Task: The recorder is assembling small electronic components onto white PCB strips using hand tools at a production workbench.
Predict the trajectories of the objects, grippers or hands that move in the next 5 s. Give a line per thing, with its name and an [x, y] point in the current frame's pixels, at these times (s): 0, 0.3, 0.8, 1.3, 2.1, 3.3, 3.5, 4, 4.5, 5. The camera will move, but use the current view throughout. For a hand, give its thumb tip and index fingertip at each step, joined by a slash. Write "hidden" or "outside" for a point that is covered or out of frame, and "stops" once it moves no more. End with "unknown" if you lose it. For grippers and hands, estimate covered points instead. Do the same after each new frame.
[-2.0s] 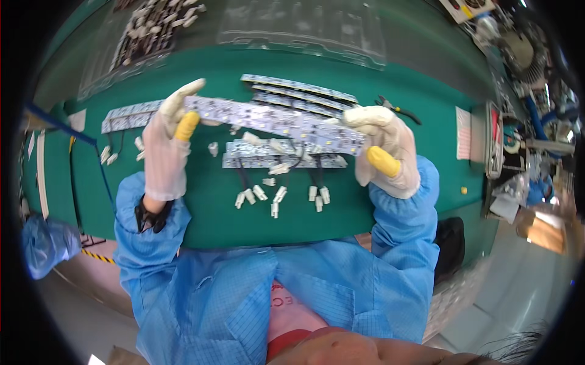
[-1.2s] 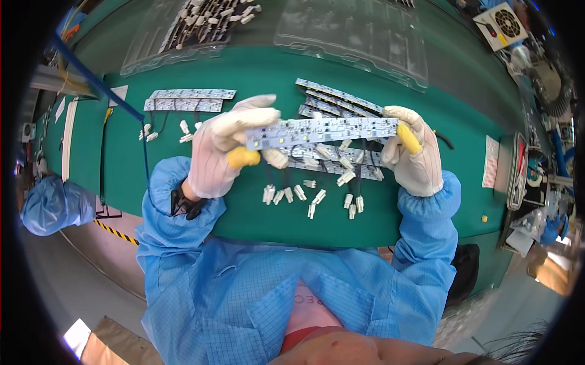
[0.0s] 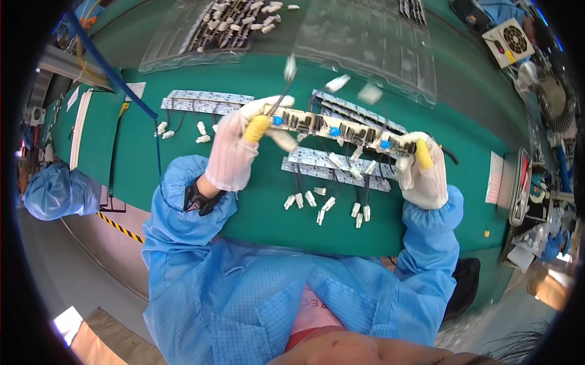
white LED circuit strip with wires: [340, 130] [274, 107] [216, 86] stops
white LED circuit strip with wires: [362, 110] [362, 110] [365, 110] [378, 142] [345, 141] [340, 146] [337, 148] [339, 144] [339, 142] [340, 139]
left hand: [272, 115]/[283, 105] [209, 81]/[219, 71] [194, 68]/[191, 51] [257, 133]/[295, 85] [287, 158]/[290, 119] [269, 147]/[273, 107] [263, 143]/[263, 99] [264, 132]/[266, 96] [264, 138]/[265, 97] [279, 154]/[284, 108]
right hand: [410, 150]/[403, 142] [406, 148]/[403, 119] [397, 138]/[403, 117] [443, 151]/[442, 125] [426, 152]/[415, 134] [416, 167]/[411, 146] [405, 169]/[411, 143] [418, 175]/[407, 144] [413, 167]/[412, 144] [416, 156]/[410, 131]

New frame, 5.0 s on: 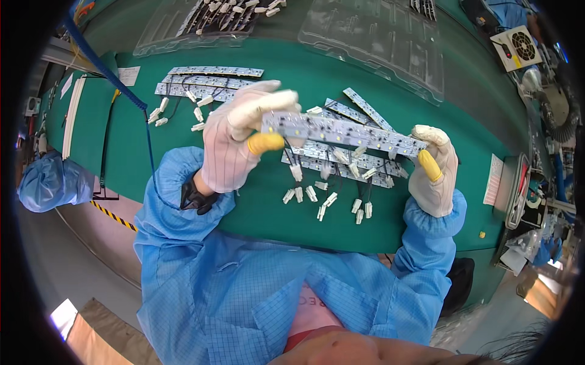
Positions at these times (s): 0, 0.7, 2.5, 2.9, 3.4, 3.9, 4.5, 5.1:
white LED circuit strip with wires: [347, 133] [346, 127] [337, 135] [340, 131] [336, 130] [351, 127] [339, 131] [276, 75]
left hand: [283, 146]/[289, 96] [278, 136]/[291, 90] [271, 98]/[268, 78] [263, 105]/[267, 80] [255, 107]/[264, 81] [271, 119]/[285, 105] [261, 116]/[277, 93] [201, 53]/[213, 37]
right hand: [423, 156]/[417, 128] [417, 149]/[416, 134] [422, 184]/[409, 139] [424, 176]/[416, 141] [426, 172]/[414, 138] [433, 152]/[416, 137] [411, 155]/[415, 163] [398, 164]/[417, 122]

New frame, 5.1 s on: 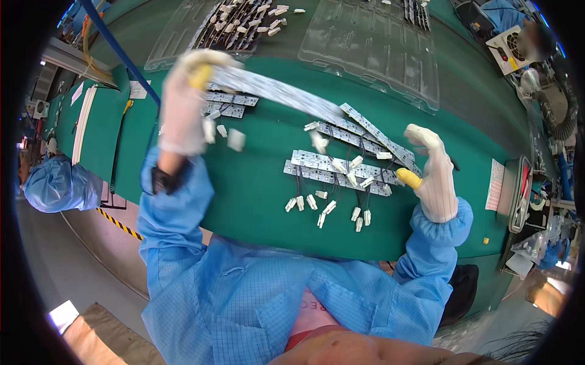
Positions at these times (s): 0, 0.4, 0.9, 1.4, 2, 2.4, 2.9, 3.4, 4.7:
white LED circuit strip with wires: [279, 92] [223, 78] stops
white LED circuit strip with wires: [382, 138] [390, 136] [352, 144] [350, 145] [344, 148] [347, 148] [351, 152] [351, 149] [337, 139]
left hand: [210, 72]/[220, 57] [191, 66]/[188, 50] [304, 157]/[301, 118] [294, 165]/[295, 126] [287, 168]/[290, 124] [283, 163]/[289, 117] [274, 152]/[277, 111] [274, 124]/[271, 97] [281, 126]/[281, 95]
right hand: [397, 173]/[414, 132] [413, 164]/[423, 140] [418, 167]/[417, 128] [432, 167]/[419, 137] [436, 165]/[420, 144] [428, 173]/[420, 147] [415, 174]/[414, 151] [415, 181]/[407, 152] [415, 176]/[407, 151]

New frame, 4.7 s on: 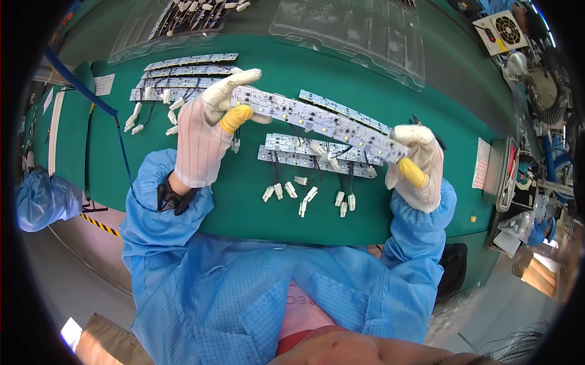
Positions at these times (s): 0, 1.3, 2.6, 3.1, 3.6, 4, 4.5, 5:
white LED circuit strip with wires: [187, 71] [187, 71] [187, 71] [187, 71] [174, 90] [180, 84] [135, 33] hidden
white LED circuit strip with wires: [190, 60] [190, 60] [190, 60] [190, 60] [169, 85] [175, 79] [133, 31] hidden
white LED circuit strip with wires: [320, 121] [323, 128] [326, 119] [156, 29] hidden hidden hidden hidden
bunch of white circuit strips: [174, 89] [174, 89] [174, 89] [174, 89] [177, 105] [176, 105] [132, 36] [163, 3]
left hand: [255, 108]/[255, 73] [245, 139]/[254, 90] [242, 103]/[264, 83] [140, 56]/[146, 44] [171, 145]/[162, 76] [168, 145]/[192, 95] [140, 63]/[140, 25] [158, 12]/outside
right hand: [406, 160]/[397, 132] [395, 138]/[390, 121] [409, 136]/[388, 132] [410, 155]/[389, 121] [415, 152]/[393, 123] [416, 151]/[395, 125] stops

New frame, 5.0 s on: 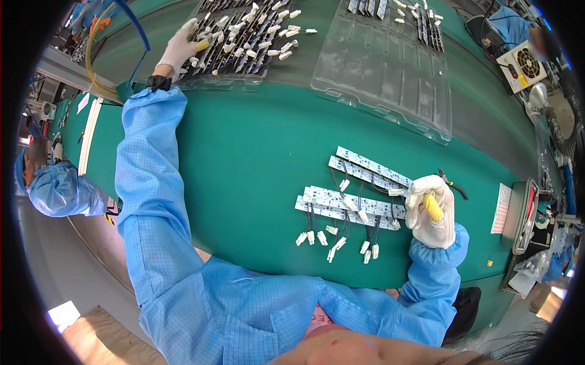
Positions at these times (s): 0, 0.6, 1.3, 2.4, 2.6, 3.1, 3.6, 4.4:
white LED circuit strip with wires: [377, 168] [377, 168] [384, 190] [364, 195] [364, 196] [362, 195] [359, 194] [353, 192]
bunch of white circuit strips: [205, 38] [189, 50] [189, 50] hidden hidden hidden hidden hidden
left hand: [198, 44]/[197, 20] [185, 79]/[182, 65] [315, 194]/[328, 135] [309, 219]/[314, 175] [308, 219]/[314, 173] [306, 214]/[310, 172] [293, 201]/[300, 157] [284, 191]/[287, 142]
right hand: [436, 207]/[417, 183] [424, 187]/[420, 180] [426, 204]/[431, 184] [441, 207]/[432, 180] [442, 212]/[434, 180] [442, 217]/[431, 187] [435, 217]/[428, 192] [422, 223]/[421, 195]

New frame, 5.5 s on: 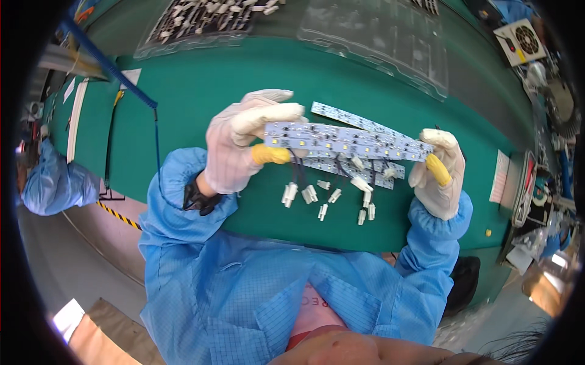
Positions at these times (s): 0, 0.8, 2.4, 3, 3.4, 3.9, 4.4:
white LED circuit strip with wires: [350, 141] [348, 137] [351, 125] [357, 128] [344, 122] [141, 7] [157, 19]
left hand: [291, 166]/[297, 109] [285, 156]/[296, 106] [273, 122]/[288, 106] [268, 103]/[284, 86] [259, 118]/[293, 89] [126, 43]/[124, 33] [138, 41]/[136, 31]
right hand: [447, 177]/[425, 131] [443, 162]/[422, 133] [429, 144]/[416, 130] [443, 153]/[416, 156] [425, 153]/[417, 133] [429, 168]/[407, 134] [422, 159]/[412, 137]

